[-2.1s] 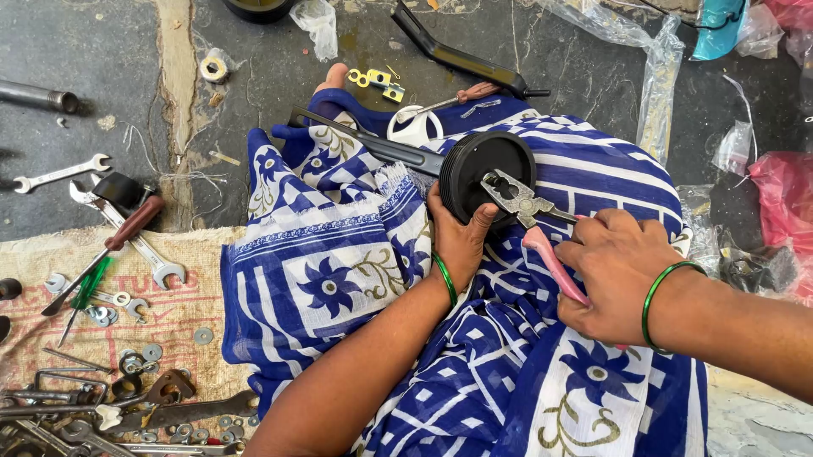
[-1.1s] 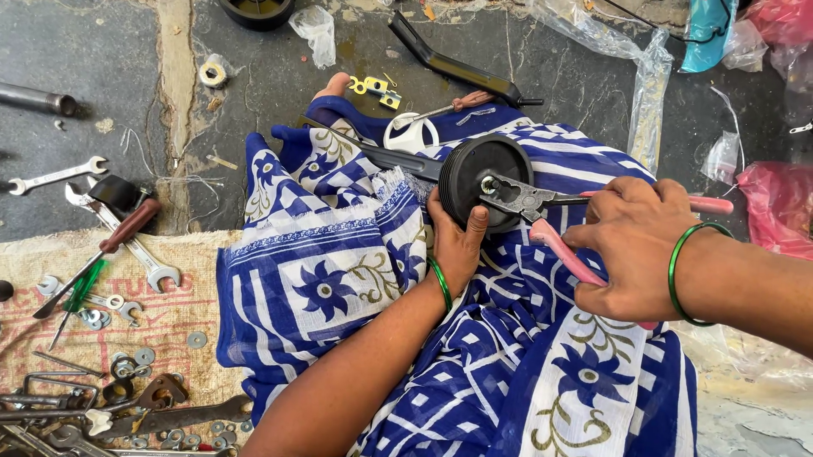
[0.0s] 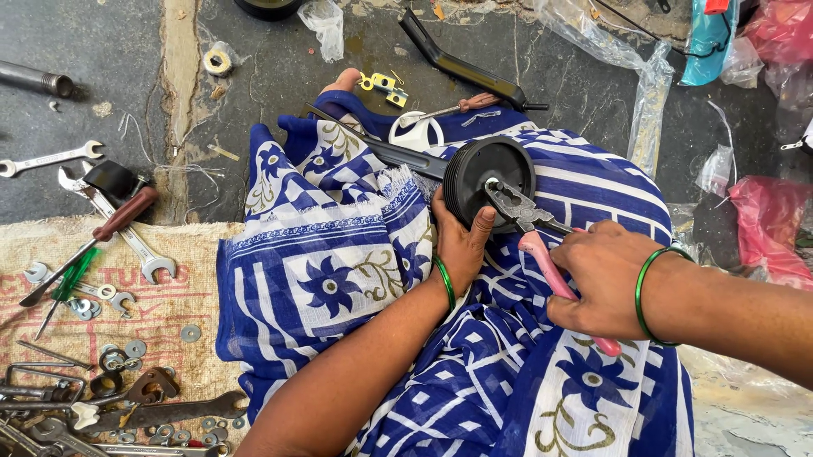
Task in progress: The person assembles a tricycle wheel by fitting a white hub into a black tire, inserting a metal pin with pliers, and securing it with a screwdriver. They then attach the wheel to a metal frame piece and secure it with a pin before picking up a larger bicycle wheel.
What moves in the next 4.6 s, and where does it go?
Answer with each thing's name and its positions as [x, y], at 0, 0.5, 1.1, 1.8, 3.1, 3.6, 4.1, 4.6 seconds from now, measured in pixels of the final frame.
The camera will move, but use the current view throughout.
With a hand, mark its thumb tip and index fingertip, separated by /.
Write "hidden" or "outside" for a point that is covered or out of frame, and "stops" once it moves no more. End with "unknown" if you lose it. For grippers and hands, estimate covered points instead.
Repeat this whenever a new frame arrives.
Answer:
black training wheel with metal bracket: [489, 183] [467, 176] [313, 72] [360, 78] [416, 164] [437, 174] [435, 176] [436, 181]
white three-spoke hub cap: [415, 132] [415, 132] [415, 132] [425, 142] [453, 178] [460, 180] [455, 187] [456, 195]
pink-handled pliers: [540, 234] [597, 209] [482, 98] [477, 80] stops
left hand: [493, 210]/[446, 183] [449, 183]/[438, 168] [307, 85]/[294, 68] [343, 84]/[336, 76] [433, 196]/[393, 157] [446, 226]/[413, 167] [431, 218]/[411, 169] [439, 202]/[410, 168]
right hand: [552, 312]/[587, 292] [640, 275]/[608, 241] [496, 154]/[488, 131] [451, 138]/[453, 134] [472, 146]/[466, 127] [488, 157]/[491, 145] [478, 164]/[477, 150] [465, 162]/[458, 115]

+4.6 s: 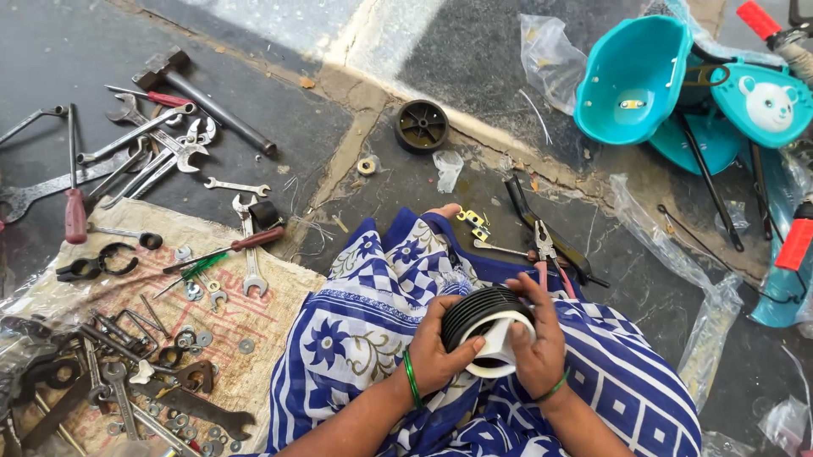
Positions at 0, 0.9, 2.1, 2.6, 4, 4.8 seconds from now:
black training wheel with metal bracket: [484, 322] [515, 282] [503, 309] [500, 307] [532, 295] [531, 308]
white three-spoke hub cap: [497, 343] [517, 306] [506, 329] [502, 329] [534, 318] [535, 331]
left hand: [480, 342]/[467, 303] [516, 328]/[488, 266] [508, 344]/[478, 260] [505, 326]/[480, 261] [516, 333]/[485, 269] [515, 333]/[500, 284]
right hand: [514, 318]/[521, 279] [542, 264]/[537, 244] [550, 316]/[538, 290] [526, 317]/[531, 290] [571, 320]/[576, 287] [522, 330]/[557, 287]

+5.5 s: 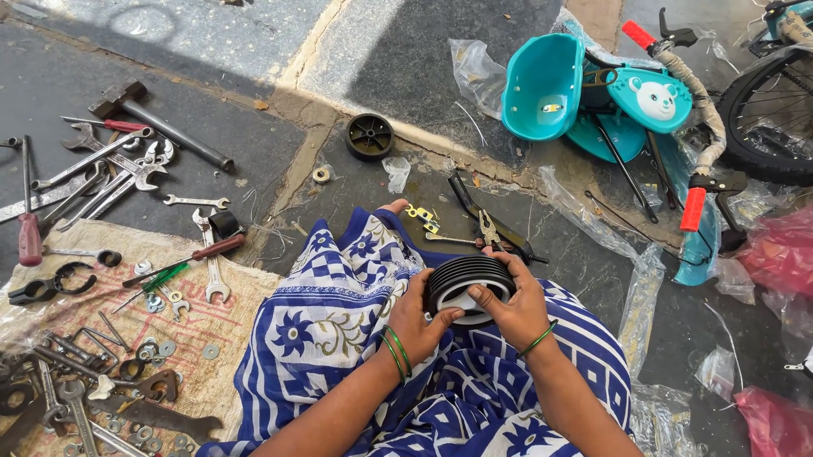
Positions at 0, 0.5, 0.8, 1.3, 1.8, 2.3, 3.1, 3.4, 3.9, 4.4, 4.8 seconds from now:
black training wheel with metal bracket: [467, 284] [462, 280] [440, 276] [444, 318] [447, 330] [450, 331] [271, 205] [251, 204] [411, 118] [470, 130] [470, 130]
white three-spoke hub cap: [471, 301] [469, 290] [442, 279] [444, 318] [447, 331] [449, 337] [279, 206] [260, 204] [415, 118] [469, 129] [469, 129]
left hand: [461, 310]/[435, 270] [456, 302]/[428, 272] [435, 295]/[416, 279] [436, 298]/[423, 288] [440, 310]/[428, 295] [443, 321]/[438, 297] [273, 194]/[240, 185] [254, 190]/[222, 188] [410, 98]/[387, 93] [460, 153]/[447, 129] [396, 193]/[383, 179]
right hand: [470, 290]/[485, 257] [494, 261]/[477, 245] [459, 283]/[465, 247] [461, 304]/[452, 287] [454, 324]/[457, 301] [481, 329]/[471, 286] [511, 275]/[505, 269] [500, 277]/[492, 272] [491, 273]/[482, 269] [505, 267]/[498, 262] [503, 246]/[503, 239]

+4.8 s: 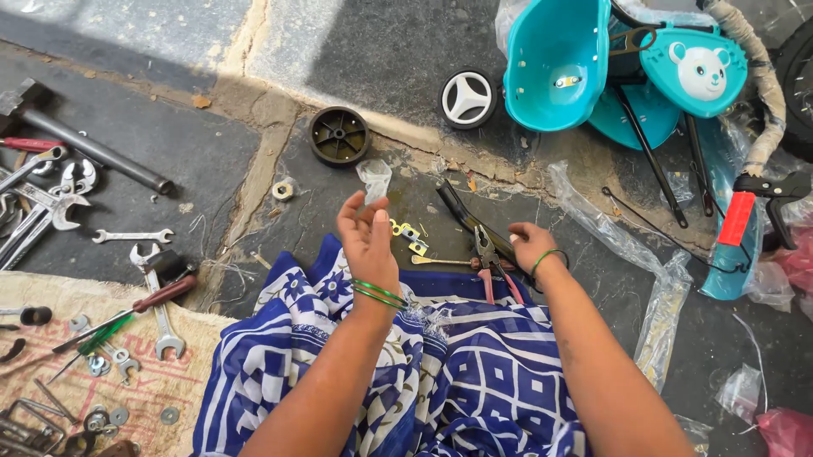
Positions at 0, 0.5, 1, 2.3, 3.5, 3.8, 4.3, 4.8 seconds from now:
bent black metal bracket: [480, 228] [473, 220] [361, 220] [233, 246] [272, 216] stops
black ribbed plastic wheel: [339, 136] [339, 136] [339, 136] [339, 136] [422, 230] [406, 227] [409, 237] [467, 347]
long screwdriver with reddish-brown handle: [457, 261] [457, 261] [457, 261] [457, 261] [457, 261] [457, 261] [482, 254] [659, 338]
left hand: [379, 214]/[362, 194] [386, 231]/[378, 220] [392, 211]/[408, 200] [275, 213]/[279, 205] [356, 200]/[365, 200] [385, 231]/[386, 209] [386, 212]/[394, 198] [466, 295]/[471, 285]
right hand: [512, 237]/[511, 227] [512, 236]/[516, 229] [431, 250]/[423, 225] [405, 248]/[410, 230] [453, 264]/[454, 248] [461, 260]/[460, 242] [481, 268]/[479, 257] [686, 344]/[678, 322]

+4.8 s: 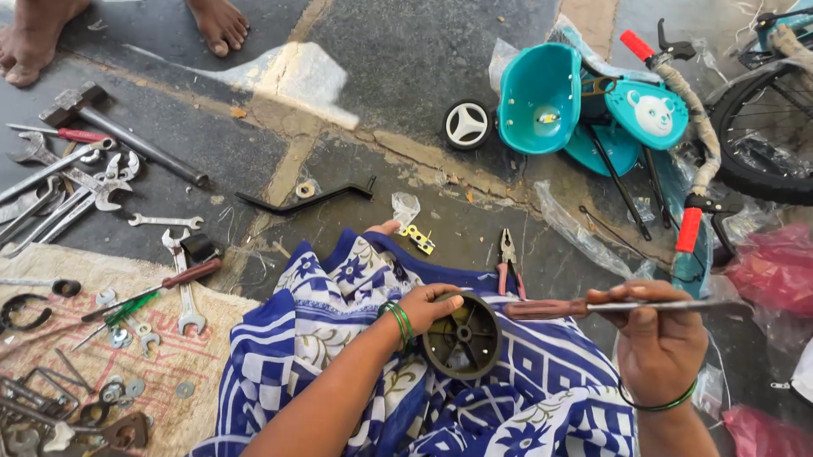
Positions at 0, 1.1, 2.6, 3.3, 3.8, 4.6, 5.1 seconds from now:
black ribbed plastic wheel: [461, 335] [456, 319] [465, 325] stops
long screwdriver with reddish-brown handle: [616, 307] [478, 363] [485, 360] [528, 363] [520, 366] [506, 349] [485, 339]
left hand: [460, 297]/[463, 291] [453, 287]/[453, 274] [462, 295]/[462, 281] [455, 310]/[453, 285] [452, 288]/[444, 276] stops
right hand: [635, 307]/[629, 292] [523, 340]/[520, 335] [532, 333]/[534, 329] [567, 341]/[566, 335] [571, 355]/[574, 351] [560, 345]/[563, 344] [535, 327]/[538, 324]

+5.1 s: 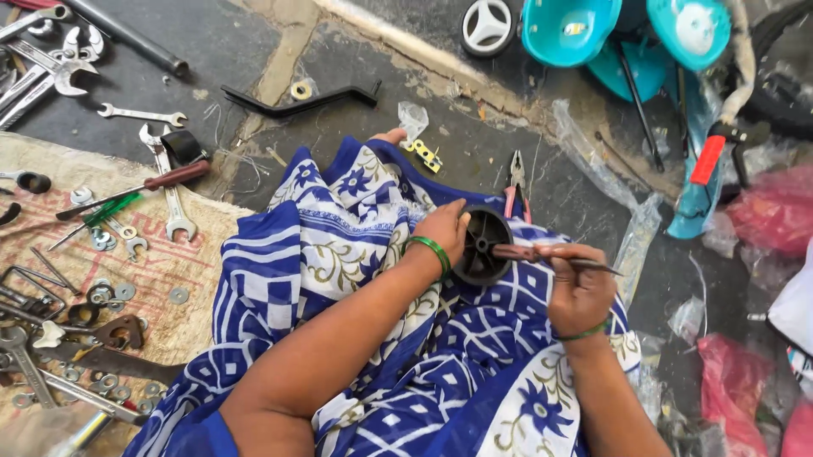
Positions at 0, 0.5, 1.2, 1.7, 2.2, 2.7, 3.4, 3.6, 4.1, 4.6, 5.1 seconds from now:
black ribbed plastic wheel: [480, 245] [466, 285] [481, 246] [477, 239] [479, 238] [444, 176] [393, 129] [402, 138] [432, 169] [467, 180] [463, 188]
long screwdriver with reddish-brown handle: [555, 258] [607, 258] [571, 269] [555, 256] [600, 249] [568, 233] [595, 252] [527, 194] [481, 174] stops
left hand: [467, 213]/[463, 198] [491, 271]/[491, 227] [468, 219]/[451, 211] [460, 216]/[459, 201] [461, 214]/[460, 204] [410, 164]/[408, 155] [361, 143]/[376, 138] [371, 146]/[385, 145] [437, 173]/[454, 183] [413, 164]/[445, 166] [457, 173]/[465, 144]
right hand: [560, 253]/[565, 251] [624, 258]/[632, 252] [577, 267]/[582, 260] [556, 253]/[556, 247] [598, 248]/[603, 248] [556, 249]/[566, 234] [552, 259]/[557, 246] [519, 201]/[519, 197] [495, 161]/[493, 146] [476, 183]/[483, 160] [470, 193]/[476, 169]

